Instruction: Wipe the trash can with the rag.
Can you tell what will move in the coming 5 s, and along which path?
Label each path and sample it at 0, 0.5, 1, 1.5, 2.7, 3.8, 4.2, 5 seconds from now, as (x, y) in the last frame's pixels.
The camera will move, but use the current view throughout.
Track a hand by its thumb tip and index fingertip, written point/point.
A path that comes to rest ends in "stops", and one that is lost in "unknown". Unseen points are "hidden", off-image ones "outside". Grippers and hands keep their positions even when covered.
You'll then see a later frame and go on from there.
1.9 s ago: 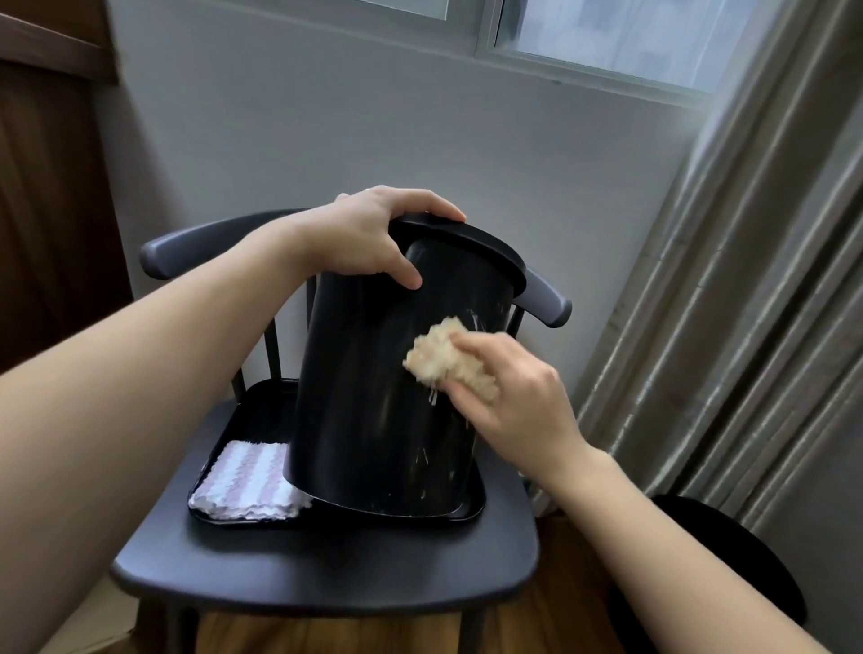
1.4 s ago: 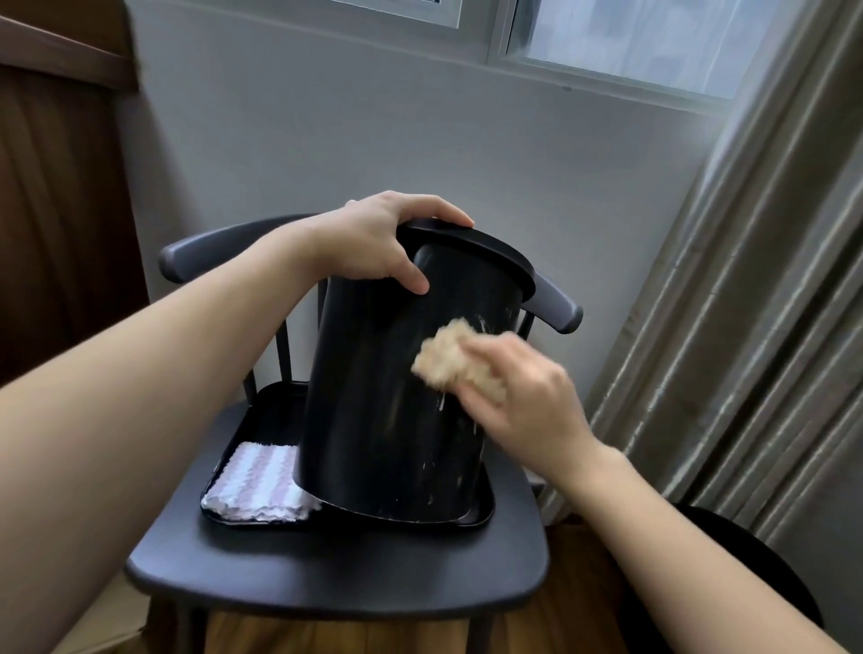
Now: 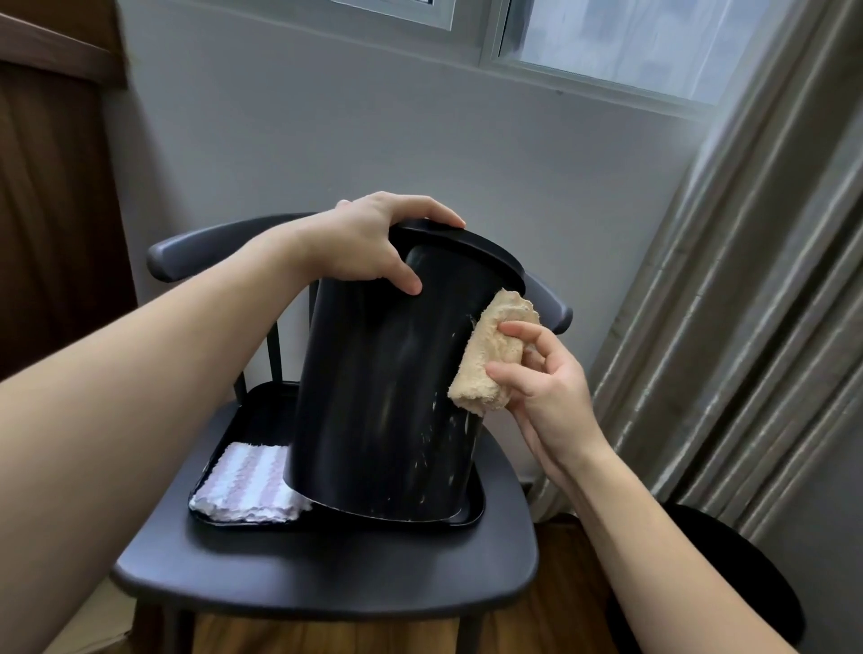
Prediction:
beige rag: (489, 351) (493, 357) (490, 351) (467, 363) (458, 366) (439, 421) (433, 434) (445, 477)
left hand: (420, 293)/(468, 230) (420, 293)/(472, 230) (428, 291)/(480, 230) (427, 297)/(476, 232) (423, 296)/(472, 229) (409, 289)/(454, 225) (418, 290)/(463, 226) (458, 299)/(484, 227)
right hand: (484, 371)/(496, 331) (484, 366)/(493, 339) (474, 366)/(498, 344) (468, 366)/(485, 341) (461, 366)/(467, 341) (441, 418)/(450, 395) (429, 431)/(440, 408) (446, 476)/(452, 449)

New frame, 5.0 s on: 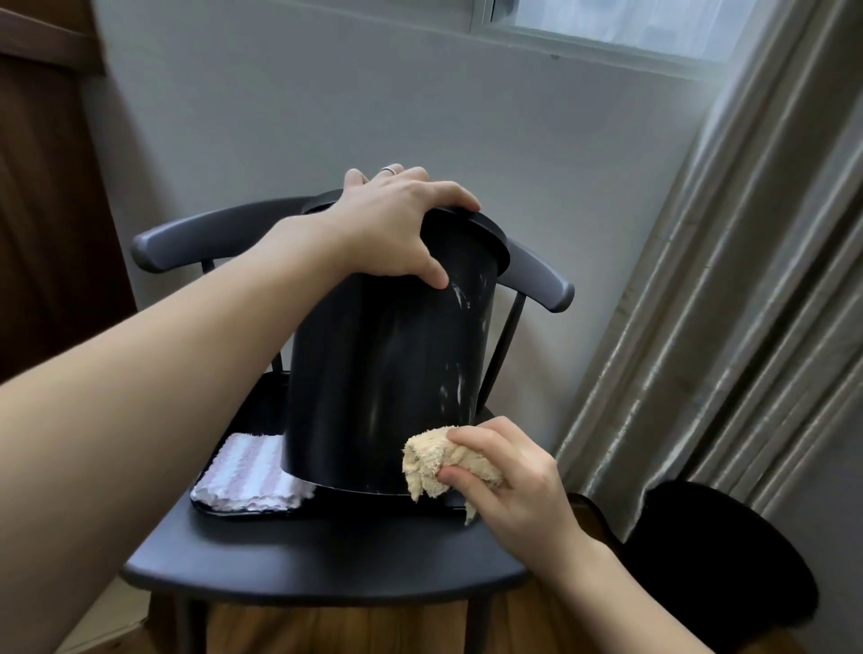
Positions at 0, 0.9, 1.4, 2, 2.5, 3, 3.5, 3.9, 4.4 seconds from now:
black trash can: (391, 345) (395, 358) (394, 362) (388, 361) stops
beige rag: (445, 461) (454, 313) (458, 279) (479, 264) (467, 297) (451, 366) (443, 374) (430, 420) (447, 309)
left hand: (453, 277)/(478, 201) (423, 267)/(471, 194) (430, 267)/(474, 195) (408, 271)/(464, 193) (409, 272)/(463, 196) (411, 272)/(464, 199) (407, 271)/(457, 197) stops
right hand: (446, 460)/(451, 432) (452, 310)/(464, 290) (451, 270)/(462, 254) (474, 254)/(487, 247) (465, 294)/(477, 280) (453, 365)/(464, 346) (448, 370)/(458, 351) (434, 414)/(442, 392) (448, 302)/(452, 279)

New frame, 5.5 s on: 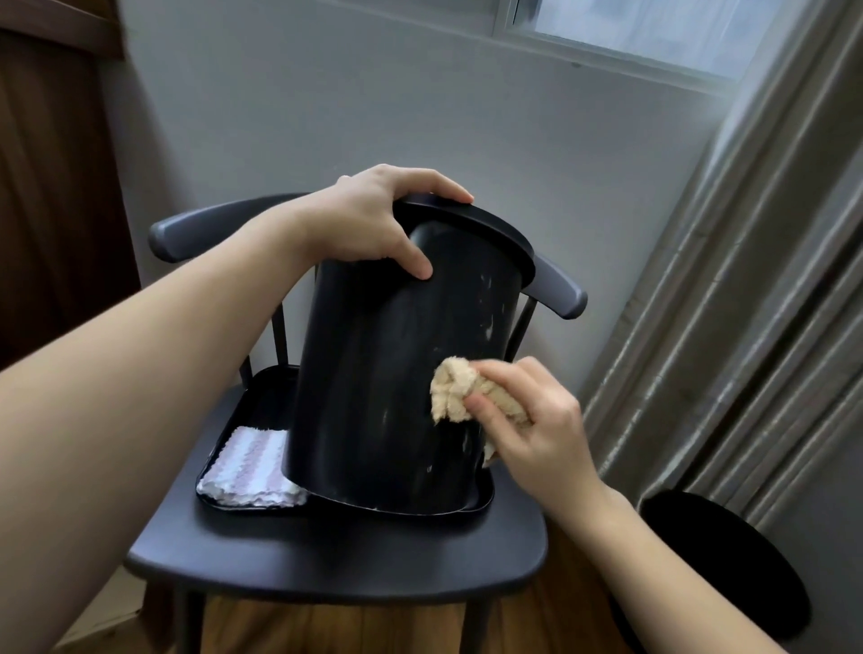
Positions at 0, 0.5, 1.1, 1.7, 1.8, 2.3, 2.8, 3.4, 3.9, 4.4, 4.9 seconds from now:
beige rag: (471, 394) (463, 412) (439, 464) (444, 444) (460, 380) (432, 431) (443, 473) (458, 468) (457, 406) (458, 389) (471, 314)
left hand: (430, 277)/(475, 203) (423, 275)/(470, 204) (420, 272)/(465, 200) (424, 273)/(466, 201) (427, 276)/(469, 203) (412, 273)/(453, 200) (432, 265)/(460, 195) (448, 266)/(472, 190) (439, 273)/(472, 194) stops
right hand: (471, 390)/(472, 364) (467, 406)/(468, 381) (440, 452)/(442, 427) (445, 440)/(449, 411) (461, 376)/(465, 352) (430, 424)/(433, 399) (444, 469)/(444, 440) (457, 464)/(462, 433) (458, 398)/(464, 370) (458, 385)/(464, 361) (470, 309)/(478, 297)

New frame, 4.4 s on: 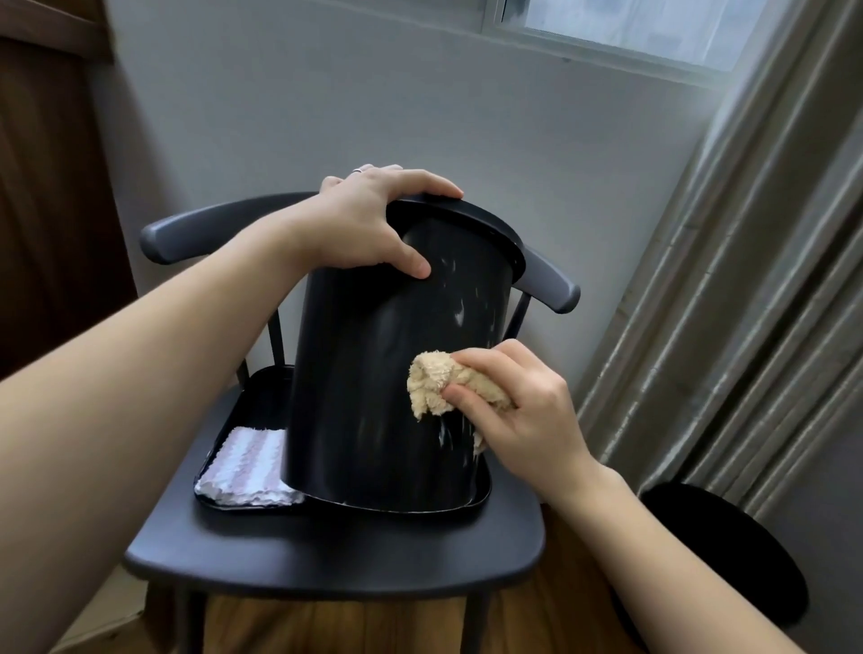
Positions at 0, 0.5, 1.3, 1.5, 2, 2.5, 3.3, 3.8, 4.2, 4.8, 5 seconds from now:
beige rag: (450, 384) (463, 309) (489, 254) (464, 334) (447, 379) (441, 402) (446, 429) (443, 484) (439, 480) (454, 372) (467, 317)
left hand: (427, 268)/(464, 189) (428, 267)/(467, 190) (431, 271)/(474, 191) (425, 269)/(468, 191) (422, 275)/(461, 189) (423, 277)/(460, 190) (429, 273)/(464, 192) (417, 262)/(442, 194) (442, 266)/(465, 189) stops
right hand: (450, 380)/(456, 357) (461, 305)/(468, 293) (487, 243)/(496, 238) (465, 326)/(470, 313) (450, 371)/(458, 355) (443, 394)/(451, 377) (452, 423)/(458, 399) (444, 476)/(450, 449) (438, 475)/(444, 446) (453, 363)/(462, 346) (465, 313)/(474, 301)

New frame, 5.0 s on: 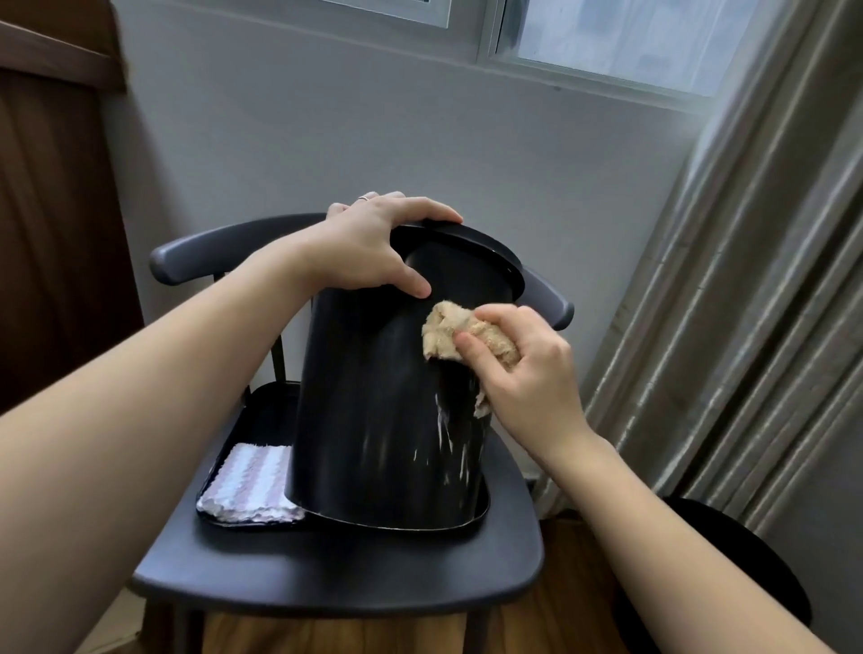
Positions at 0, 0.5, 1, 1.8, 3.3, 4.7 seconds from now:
beige rag: (464, 336) (479, 275) (468, 325) (430, 451) (480, 293) (460, 319)
right hand: (462, 332)/(471, 320) (480, 263)/(485, 260) (464, 320)/(473, 309) (427, 448)/(438, 426) (481, 296)/(483, 276) (464, 326)/(469, 308)

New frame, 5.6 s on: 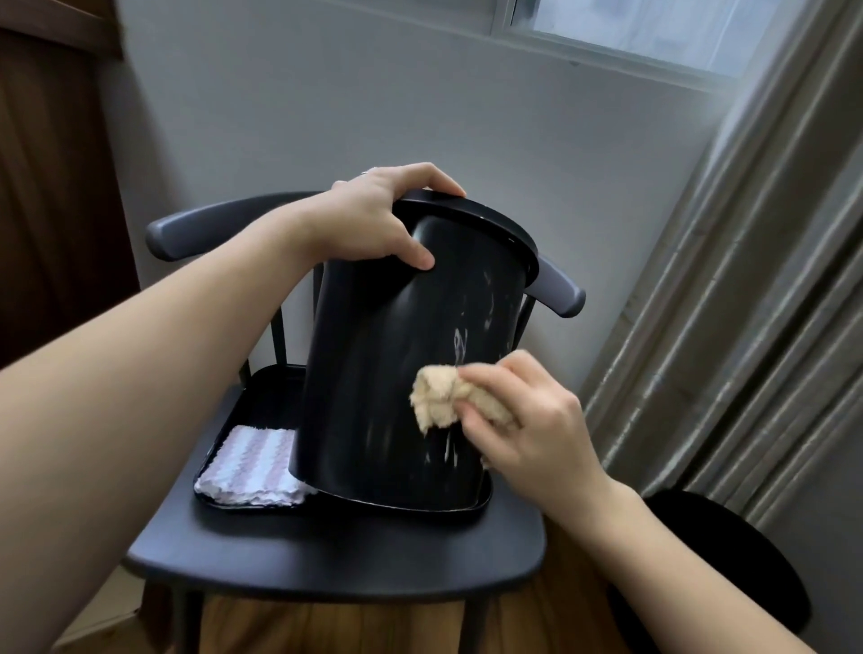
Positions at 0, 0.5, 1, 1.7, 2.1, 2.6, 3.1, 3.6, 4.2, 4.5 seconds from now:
beige rag: (453, 398) (456, 385) (453, 368) (491, 253) (480, 264) (466, 264) (454, 326) (448, 386) (460, 380) (451, 400)
left hand: (432, 265)/(468, 200) (429, 264)/(463, 204) (430, 264)/(464, 198) (448, 269)/(484, 197) (448, 271)/(492, 196) (437, 263)/(487, 196) (430, 269)/(478, 202) stops
right hand: (464, 398)/(462, 371) (467, 385)/(464, 359) (464, 367)/(463, 344) (492, 253)/(502, 238) (494, 271)/(490, 254) (486, 272)/(482, 254) (470, 327)/(471, 308) (462, 384)/(465, 364) (466, 381)/(476, 349) (462, 403)/(460, 373)

